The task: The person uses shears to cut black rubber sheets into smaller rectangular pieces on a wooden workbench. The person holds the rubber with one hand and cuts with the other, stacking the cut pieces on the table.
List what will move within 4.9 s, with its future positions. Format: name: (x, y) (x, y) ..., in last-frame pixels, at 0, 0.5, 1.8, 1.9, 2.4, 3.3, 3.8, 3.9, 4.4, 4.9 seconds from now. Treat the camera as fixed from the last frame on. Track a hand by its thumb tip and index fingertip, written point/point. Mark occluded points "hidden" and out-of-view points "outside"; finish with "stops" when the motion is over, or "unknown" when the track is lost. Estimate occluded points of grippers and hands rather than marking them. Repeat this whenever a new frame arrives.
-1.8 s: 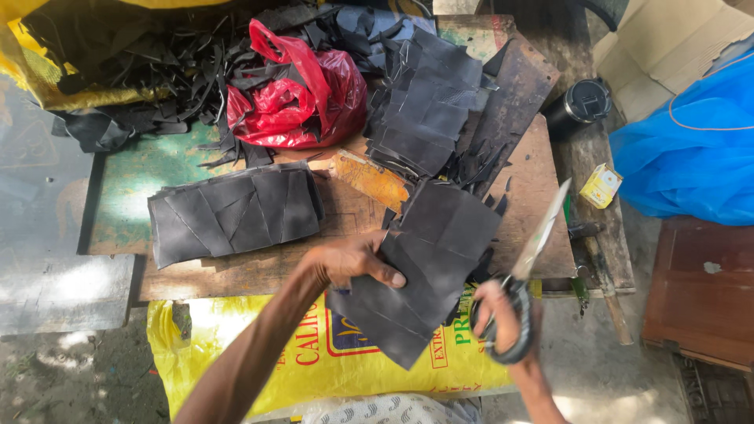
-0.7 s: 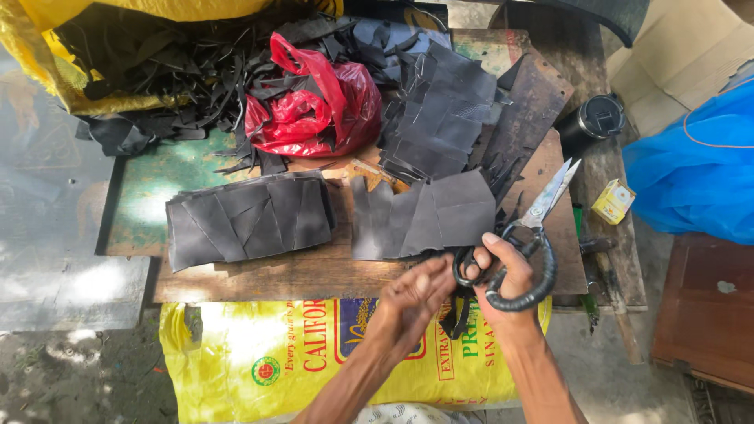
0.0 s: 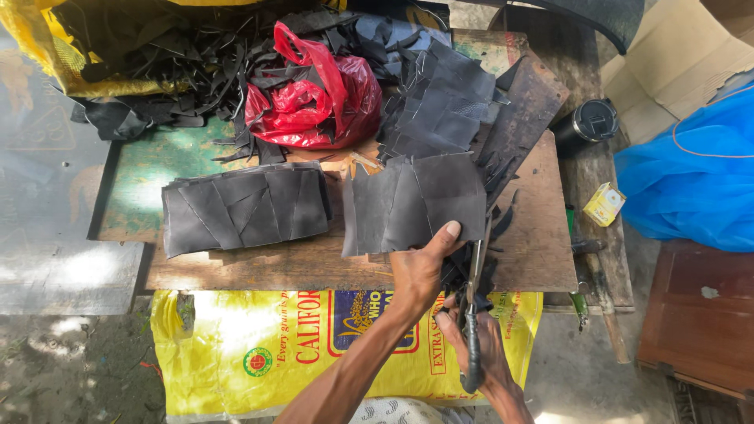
large black-handled shears: (472, 294) (470, 291) (486, 296) (485, 298) (499, 319) (475, 331) (464, 354) (461, 351) (459, 325) (460, 325)
black patchwork rubber sheet: (415, 205) (409, 211) (429, 228) (429, 228) (419, 195) (408, 206) (413, 211) stops
left hand: (453, 226)/(440, 206) (452, 232)/(443, 217) (466, 254)/(458, 239) (467, 256)/(458, 237) (428, 239)/(424, 230) (411, 249)/(415, 236) (417, 261)/(420, 239) (419, 262)/(422, 240) (424, 259)/(426, 233) (426, 260)/(427, 238)
right hand: (441, 317)/(446, 310) (440, 311)/(443, 307) (460, 304)/(456, 315) (461, 310)/(458, 325) (472, 324)/(470, 346) (444, 347)/(451, 364) (438, 377)/(445, 374) (434, 369)/(443, 367) (430, 340)/(440, 343) (436, 337)/(441, 340)

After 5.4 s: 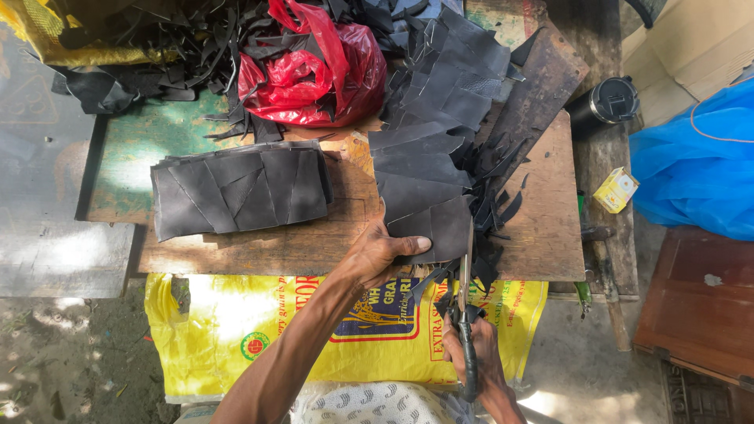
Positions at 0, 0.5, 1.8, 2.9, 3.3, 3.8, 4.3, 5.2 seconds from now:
black patchwork rubber sheet: (421, 193) (418, 194) (429, 214) (436, 221) (436, 225) (431, 233) (431, 224) (429, 231)
left hand: (428, 242)/(431, 218) (426, 243)/(429, 218) (430, 248)/(432, 226) (433, 249)/(441, 232) (434, 253)/(441, 232) (426, 248)/(433, 225) (431, 238)/(429, 212) (421, 242)/(424, 216)
right hand: (446, 331)/(444, 331) (447, 332)/(451, 347) (448, 328)/(448, 338) (445, 316)/(447, 329) (450, 325)/(447, 329) (449, 327)/(448, 338) (448, 328)/(445, 337) (448, 335)/(454, 351)

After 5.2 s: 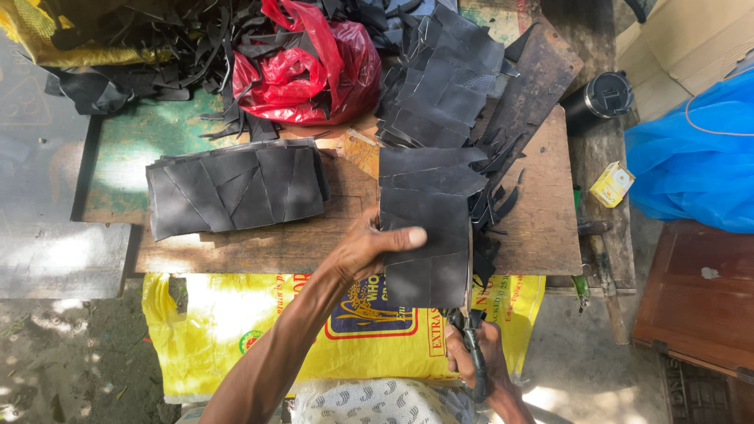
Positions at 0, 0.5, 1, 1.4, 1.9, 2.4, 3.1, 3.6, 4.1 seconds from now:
black patchwork rubber sheet: (426, 227) (434, 240) (434, 243) (434, 243) (430, 241) (433, 259) (434, 262) (435, 268) (433, 272)
left hand: (419, 239)/(421, 213) (429, 248)/(436, 225) (428, 248)/(435, 225) (426, 248)/(432, 224) (426, 249)/(432, 223) (429, 244)/(432, 223) (431, 239)/(428, 229) stops
right hand: (447, 331)/(453, 347) (452, 326)/(460, 326) (451, 332)/(454, 340) (455, 334)/(455, 338) (452, 328)/(455, 336) (458, 320)/(460, 328) (454, 328)/(453, 326) (454, 315)/(450, 317) (445, 331)/(450, 334)

